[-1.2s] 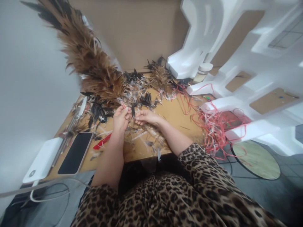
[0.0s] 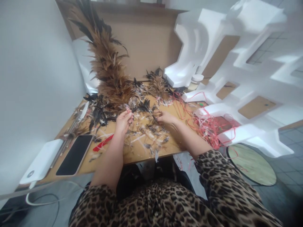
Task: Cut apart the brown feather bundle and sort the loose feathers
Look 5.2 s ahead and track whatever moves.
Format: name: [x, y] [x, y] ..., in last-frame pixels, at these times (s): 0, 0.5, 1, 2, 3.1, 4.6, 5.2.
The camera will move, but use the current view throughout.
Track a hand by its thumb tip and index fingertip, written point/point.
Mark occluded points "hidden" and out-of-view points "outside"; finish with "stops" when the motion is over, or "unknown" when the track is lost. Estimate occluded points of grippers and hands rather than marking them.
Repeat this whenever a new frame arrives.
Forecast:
long brown and black feather bundle: [109, 66] [111, 61] [112, 69] [114, 71] [127, 68] [149, 71] [148, 69]
black-handled scissors: [154, 115] [151, 100] [162, 101] [158, 102] [144, 104] [160, 96] [162, 85]
left hand: [132, 114]/[131, 112] [134, 115]/[133, 112] [133, 114]/[132, 111] [133, 114]/[132, 112] [137, 117]/[136, 115] [140, 120]/[140, 119] [140, 119]/[140, 119]
right hand: [156, 121]/[154, 114] [152, 106]/[148, 103] [162, 102]/[157, 102] [162, 105]/[150, 105] [143, 111]/[144, 104] [155, 98]/[159, 92] [158, 90]/[163, 80]

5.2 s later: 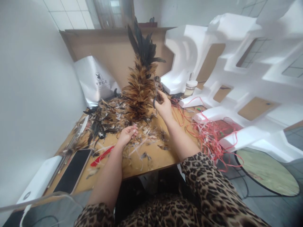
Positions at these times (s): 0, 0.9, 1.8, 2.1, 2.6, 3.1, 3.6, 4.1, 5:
long brown and black feather bundle: [141, 82] [128, 82] [127, 77] [127, 77] [127, 77] [127, 76] [126, 77] [124, 76] [120, 96]
black-handled scissors: [155, 95] [154, 125] [143, 110] [142, 109] [143, 96] [141, 83] [147, 89] [145, 124] [140, 116]
left hand: [137, 130]/[138, 129] [135, 127]/[133, 126] [135, 128]/[133, 126] [135, 128]/[134, 126] [136, 128]/[134, 126] [136, 128]/[134, 126] [134, 127]/[133, 127] [135, 128]/[136, 126] [135, 154]/[136, 153]
right hand: [152, 100]/[156, 90] [152, 131]/[152, 121] [139, 117]/[141, 110] [140, 115]/[141, 107] [139, 102]/[141, 97] [138, 88]/[140, 83] [143, 93]/[146, 88] [141, 131]/[143, 122] [137, 125]/[138, 116]

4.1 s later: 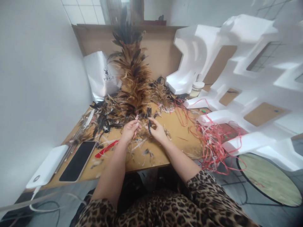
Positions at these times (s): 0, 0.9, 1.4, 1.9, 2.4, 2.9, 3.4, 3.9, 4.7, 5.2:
long brown and black feather bundle: [133, 73] [127, 92] [125, 92] [130, 94] [118, 87] [121, 82] [119, 81] [119, 80] [124, 83] [118, 82]
black-handled scissors: [149, 122] [145, 113] [140, 102] [143, 94] [145, 126] [139, 117] [137, 111] [136, 96] [136, 78] [147, 122]
left hand: [140, 124]/[140, 123] [138, 149]/[139, 148] [137, 149]/[139, 147] [135, 148]/[135, 144] [132, 138]/[133, 134] [135, 132]/[135, 128] [134, 133]/[135, 130] [135, 133]/[135, 131] [135, 133]/[133, 132] [133, 132]/[132, 131]
right hand: [146, 128]/[147, 119] [142, 122]/[144, 112] [140, 109]/[141, 101] [142, 101]/[143, 93] [144, 131]/[145, 121] [138, 121]/[140, 111] [136, 116]/[138, 107] [137, 103]/[137, 94] [134, 86]/[136, 80] [144, 126]/[145, 115]

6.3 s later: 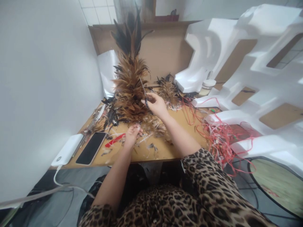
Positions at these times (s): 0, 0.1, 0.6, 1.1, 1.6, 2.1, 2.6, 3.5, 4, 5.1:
long brown and black feather bundle: [131, 77] [133, 78] [139, 79] [138, 79] [139, 81] [141, 113] [139, 123] [137, 139] [131, 132] [139, 66]
black-handled scissors: [144, 95] [146, 90] [153, 78] [156, 77] [165, 68] [179, 94] [173, 102] [167, 94] [169, 89] [152, 110]
left hand: [140, 128]/[139, 127] [141, 128]/[139, 127] [141, 128]/[140, 128] [141, 128]/[139, 128] [136, 127]/[134, 127] [129, 161]/[129, 159] unknown
right hand: [142, 101]/[145, 95] [143, 96]/[145, 91] [150, 82]/[151, 78] [154, 79]/[153, 79] [161, 75]/[162, 65] [177, 100]/[172, 90] [175, 108]/[167, 100] [173, 100]/[163, 93] [174, 95]/[165, 86] [155, 119]/[154, 108]

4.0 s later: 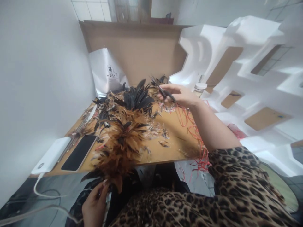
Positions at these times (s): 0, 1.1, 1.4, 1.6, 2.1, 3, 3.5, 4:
long brown and black feather bundle: [124, 134] [132, 67] [133, 68] [129, 68] [125, 70] [123, 72] [116, 73] [116, 72]
black-handled scissors: [162, 91] [146, 112] [141, 108] [141, 109] [142, 109] [143, 111] [138, 111] [140, 112]
left hand: [108, 186]/[106, 185] [132, 119]/[129, 118] [134, 116]/[132, 114] [132, 117]/[132, 115] [133, 117]/[131, 117] [134, 118]/[131, 118] [134, 118]/[132, 118] [135, 118]/[133, 117]
right hand: [167, 98]/[158, 88] [148, 121]/[148, 110] [144, 113]/[142, 105] [143, 116]/[143, 106] [145, 117]/[144, 107] [145, 118]/[144, 107] [142, 118]/[140, 110] [143, 119]/[141, 108]

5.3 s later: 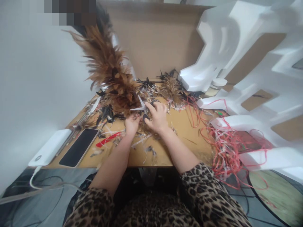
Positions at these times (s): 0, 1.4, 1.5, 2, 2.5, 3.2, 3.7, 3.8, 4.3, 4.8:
long brown and black feather bundle: [107, 63] [138, 62] [140, 62] [120, 67] [112, 62] [120, 62] [120, 62] [121, 61] [129, 66] [141, 66]
black-handled scissors: [144, 108] [149, 107] [148, 107] [152, 110] [143, 118] [143, 119] [144, 119] [147, 118] [161, 124] [166, 127]
left hand: [142, 116]/[140, 117] [142, 117]/[138, 119] [142, 117]/[138, 119] [140, 115]/[136, 116] [143, 116]/[140, 117] [142, 118]/[139, 118] [144, 117]/[141, 117] [144, 117]/[141, 117] [147, 116]/[145, 118] [148, 117]/[148, 119]
right hand: [146, 117]/[146, 103] [151, 114]/[152, 102] [151, 115]/[151, 103] [154, 117]/[154, 108] [145, 123]/[145, 116] [148, 122]/[145, 116] [148, 122]/[147, 120] [150, 122]/[150, 120] [163, 126]/[164, 125] [143, 125]/[143, 125]

